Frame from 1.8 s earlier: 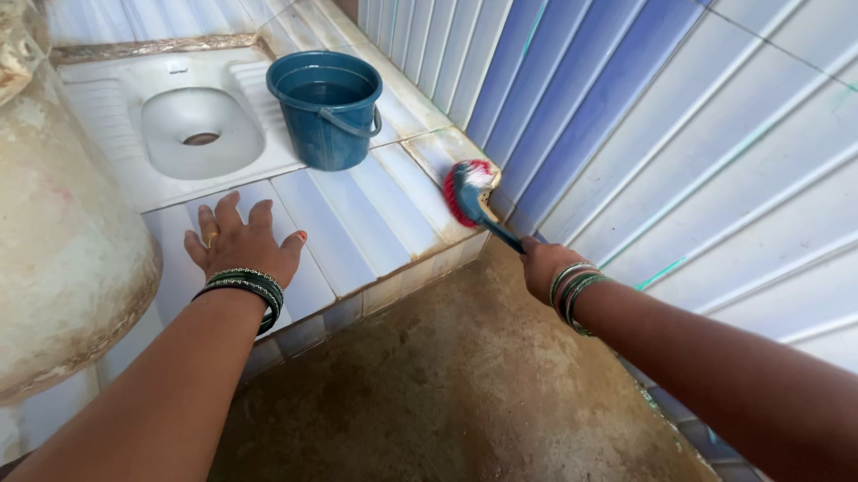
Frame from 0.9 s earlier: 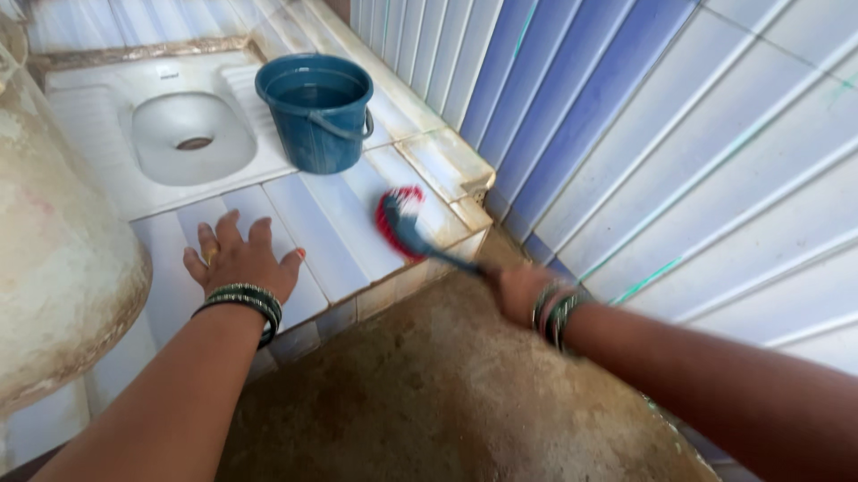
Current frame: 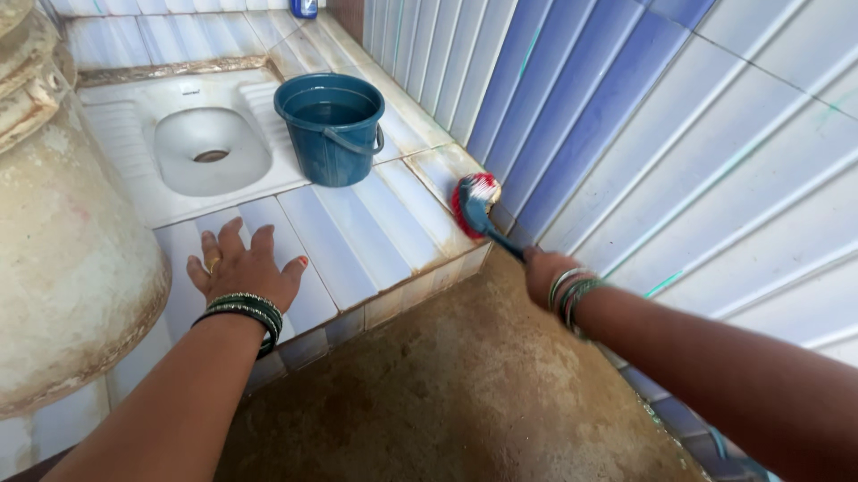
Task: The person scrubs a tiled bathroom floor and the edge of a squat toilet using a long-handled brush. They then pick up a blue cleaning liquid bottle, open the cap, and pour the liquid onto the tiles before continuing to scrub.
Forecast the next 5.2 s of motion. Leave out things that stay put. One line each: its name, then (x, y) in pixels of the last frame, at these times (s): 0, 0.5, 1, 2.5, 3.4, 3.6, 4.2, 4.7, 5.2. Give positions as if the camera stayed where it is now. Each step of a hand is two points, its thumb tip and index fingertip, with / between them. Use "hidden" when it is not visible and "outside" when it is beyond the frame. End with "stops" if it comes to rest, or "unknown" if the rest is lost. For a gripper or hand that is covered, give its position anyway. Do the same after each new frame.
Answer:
teal long-handled brush with red and white bristles: (485, 228) (442, 266) (475, 229) (473, 222) (481, 222) (463, 227) (471, 242) (474, 224) (469, 218)
left hand: (301, 261)/(270, 231) (306, 265)/(274, 232) (310, 266)/(278, 234) (297, 270)/(264, 238) (302, 273)/(268, 242) (302, 270)/(267, 237) (298, 275)/(265, 242) (319, 265)/(289, 234) (323, 268)/(293, 235)
right hand: (540, 283)/(534, 272) (511, 284)/(503, 276) (520, 273)/(520, 270) (519, 272)/(518, 266) (530, 268)/(523, 254) (520, 268)/(513, 258) (538, 281)/(529, 269) (530, 262)/(526, 244) (529, 271)/(522, 250)

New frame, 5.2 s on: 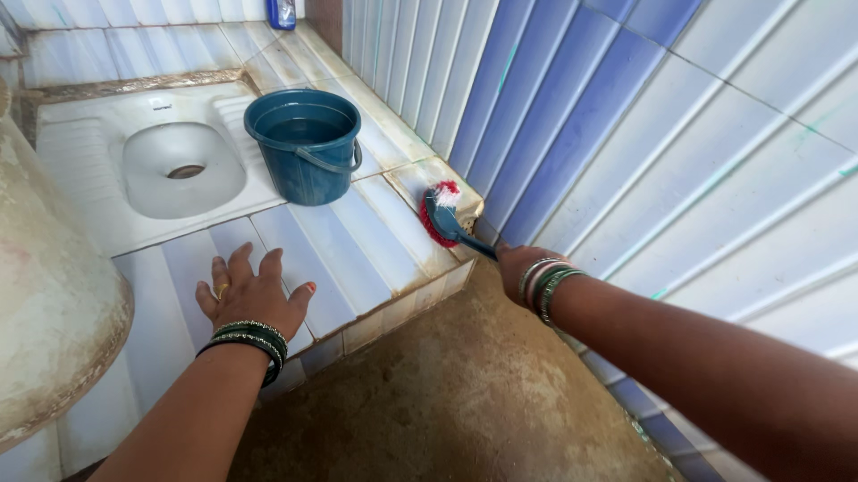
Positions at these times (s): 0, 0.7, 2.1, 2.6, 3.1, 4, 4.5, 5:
teal long-handled brush with red and white bristles: (459, 233) (470, 233) (449, 216) (445, 216) (448, 229) (443, 227) (455, 246) (449, 260)
left hand: (308, 288)/(277, 255) (301, 293)/(268, 259) (296, 293)/(258, 263) (303, 288)/(265, 255) (305, 291)/(267, 259) (303, 289)/(267, 260) (305, 299)/(267, 269) (301, 317)/(257, 287)
right hand: (521, 288)/(513, 265) (531, 272)/(522, 252) (484, 239)/(474, 232) (483, 236)/(458, 222) (477, 247)/(453, 232) (478, 250)/(457, 230) (497, 275)/(475, 251) (509, 289)/(467, 264)

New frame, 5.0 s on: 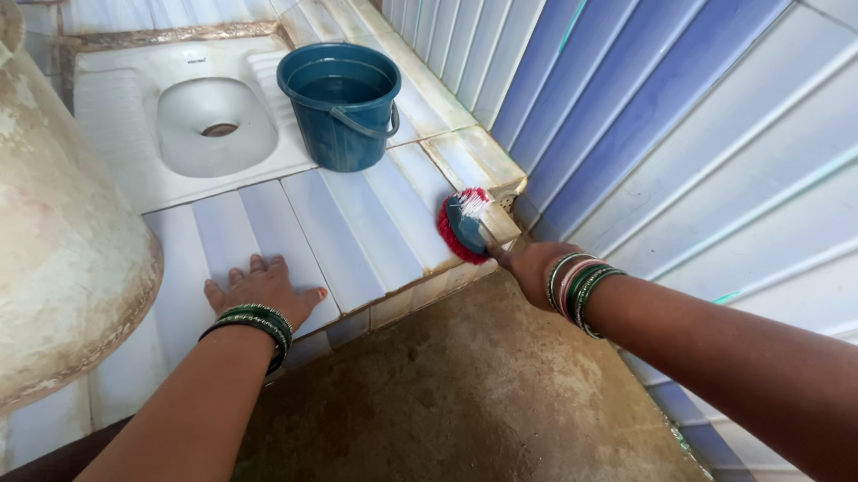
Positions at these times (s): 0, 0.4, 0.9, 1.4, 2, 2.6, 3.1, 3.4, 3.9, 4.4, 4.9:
teal long-handled brush with red and white bristles: (476, 242) (477, 214) (476, 205) (472, 194) (473, 203) (475, 204) (472, 199) (475, 204) (476, 202) (479, 216) (476, 210)
left hand: (319, 292)/(276, 258) (329, 307)/(278, 267) (322, 309)/(272, 271) (323, 312)/(280, 289) (326, 306)/(277, 279) (323, 309)/(273, 270) (320, 311)/(271, 273) (320, 312)/(272, 282) (322, 311)/(273, 275) (323, 308)/(282, 287) (329, 286)/(275, 271)
right hand: (539, 277)/(495, 247) (509, 234)/(490, 222) (505, 229)/(493, 212) (489, 216)/(486, 207) (503, 230)/(489, 212) (504, 230)/(495, 211) (498, 225)/(490, 206) (514, 243)/(495, 212) (511, 235)/(495, 206) (522, 253)/(504, 229) (497, 238)/(482, 219)

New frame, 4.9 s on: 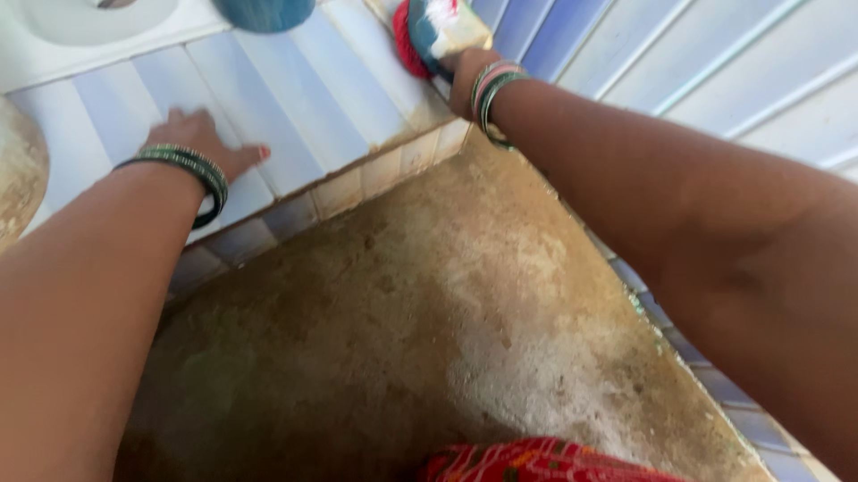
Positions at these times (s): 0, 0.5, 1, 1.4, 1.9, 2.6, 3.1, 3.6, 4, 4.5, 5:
teal long-handled brush with red and white bristles: (433, 58) (414, 45) (420, 55) (438, 90) (453, 78) (436, 39) (447, 52) (435, 32) (428, 29) (429, 31) (450, 50)
left hand: (268, 152)/(201, 137) (275, 166)/(208, 144) stops
right hand: (457, 91)/(441, 70) (435, 70)/(443, 65) (438, 74)/(463, 102) (465, 113)/(449, 79) (502, 121)/(479, 81) (458, 77)/(471, 71) (473, 84)/(462, 63) (467, 61)/(452, 51) (456, 60)/(463, 58) (453, 63)/(457, 59) (483, 80)/(475, 63)

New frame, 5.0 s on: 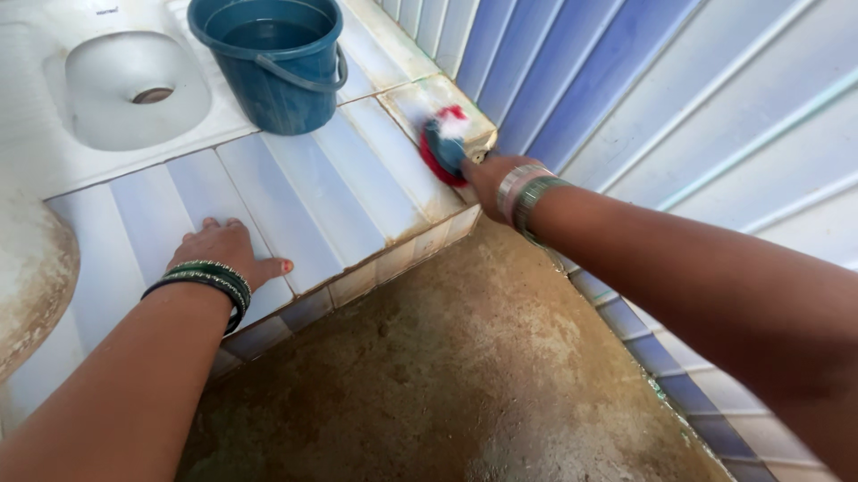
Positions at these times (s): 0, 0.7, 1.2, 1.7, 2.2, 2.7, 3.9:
teal long-handled brush with red and white bristles: (453, 159) (428, 146) (432, 148) (442, 162) (449, 169) (458, 173) (458, 156)
left hand: (289, 265)/(227, 231) (290, 267)/(231, 257) (288, 266)/(232, 257) (272, 250)/(209, 239) (271, 247)/(215, 243) (273, 246)/(219, 241) (287, 201)/(242, 159)
right hand: (485, 185)/(476, 169) (447, 172)/(449, 167) (451, 172)/(452, 167) (472, 190)/(462, 172) (481, 194)/(471, 177) (482, 197)/(475, 182) (480, 181)/(478, 166)

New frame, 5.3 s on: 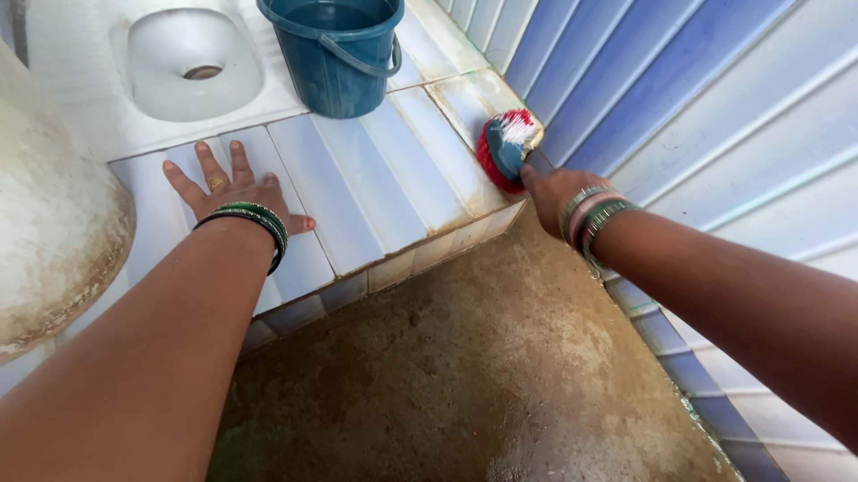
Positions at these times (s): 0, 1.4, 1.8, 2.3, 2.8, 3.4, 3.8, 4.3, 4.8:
teal long-handled brush with red and white bristles: (513, 166) (521, 156) (512, 156) (509, 175) (501, 179) (461, 199) (500, 164) (507, 163) (471, 211)
left hand: (311, 218)/(269, 180) (307, 221)/(268, 182) (309, 219)/(270, 181) (306, 218)/(267, 179) (309, 218)/(268, 179) (306, 217)/(267, 180) (307, 217)/(267, 181) (298, 216)/(262, 182) (295, 226)/(263, 189)
right hand: (539, 193)/(528, 168) (535, 180)/(553, 190) (551, 194)/(529, 165) (548, 211)/(510, 176) (535, 209)/(494, 174) (507, 233)/(463, 201) (535, 204)/(495, 158) (529, 195)/(507, 163) (492, 239)/(474, 224)

